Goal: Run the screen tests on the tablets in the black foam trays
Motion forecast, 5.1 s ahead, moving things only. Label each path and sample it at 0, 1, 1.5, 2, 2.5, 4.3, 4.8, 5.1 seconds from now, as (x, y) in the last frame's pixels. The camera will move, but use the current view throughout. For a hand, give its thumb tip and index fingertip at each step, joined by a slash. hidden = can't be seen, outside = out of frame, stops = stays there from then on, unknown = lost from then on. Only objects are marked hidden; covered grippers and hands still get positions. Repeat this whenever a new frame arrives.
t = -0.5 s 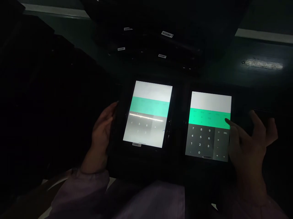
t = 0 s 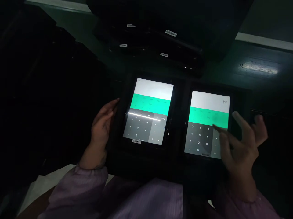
left hand: (116, 110)/(114, 102) (116, 111)/(114, 103) (127, 114)/(125, 100) (136, 120)/(135, 104) (137, 120)/(134, 104) unknown
right hand: (218, 133)/(212, 128) (223, 128)/(217, 121) (224, 128)/(217, 120) (170, 120)/(167, 112) (174, 118)/(168, 112) (166, 108)/(165, 109) (166, 106)/(177, 116) (170, 105)/(176, 118)

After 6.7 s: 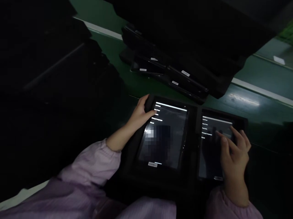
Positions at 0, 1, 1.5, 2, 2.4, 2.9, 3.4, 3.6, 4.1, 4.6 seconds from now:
left hand: (155, 111)/(151, 94) (153, 111)/(150, 94) (151, 111)/(150, 94) (155, 111)/(150, 94) (153, 109)/(151, 94) (154, 108)/(150, 94) (152, 108)/(150, 93) (152, 107)/(150, 94) (152, 108)/(151, 93) (156, 120)/(152, 93)
right hand: (222, 140)/(215, 133) (226, 140)/(214, 135) (221, 143)/(212, 143) (221, 137)/(215, 131) (220, 137)/(216, 128) (225, 136)/(218, 131) (217, 136)/(212, 129) (224, 137)/(217, 129) (220, 138)/(212, 136) (223, 138)/(217, 133)

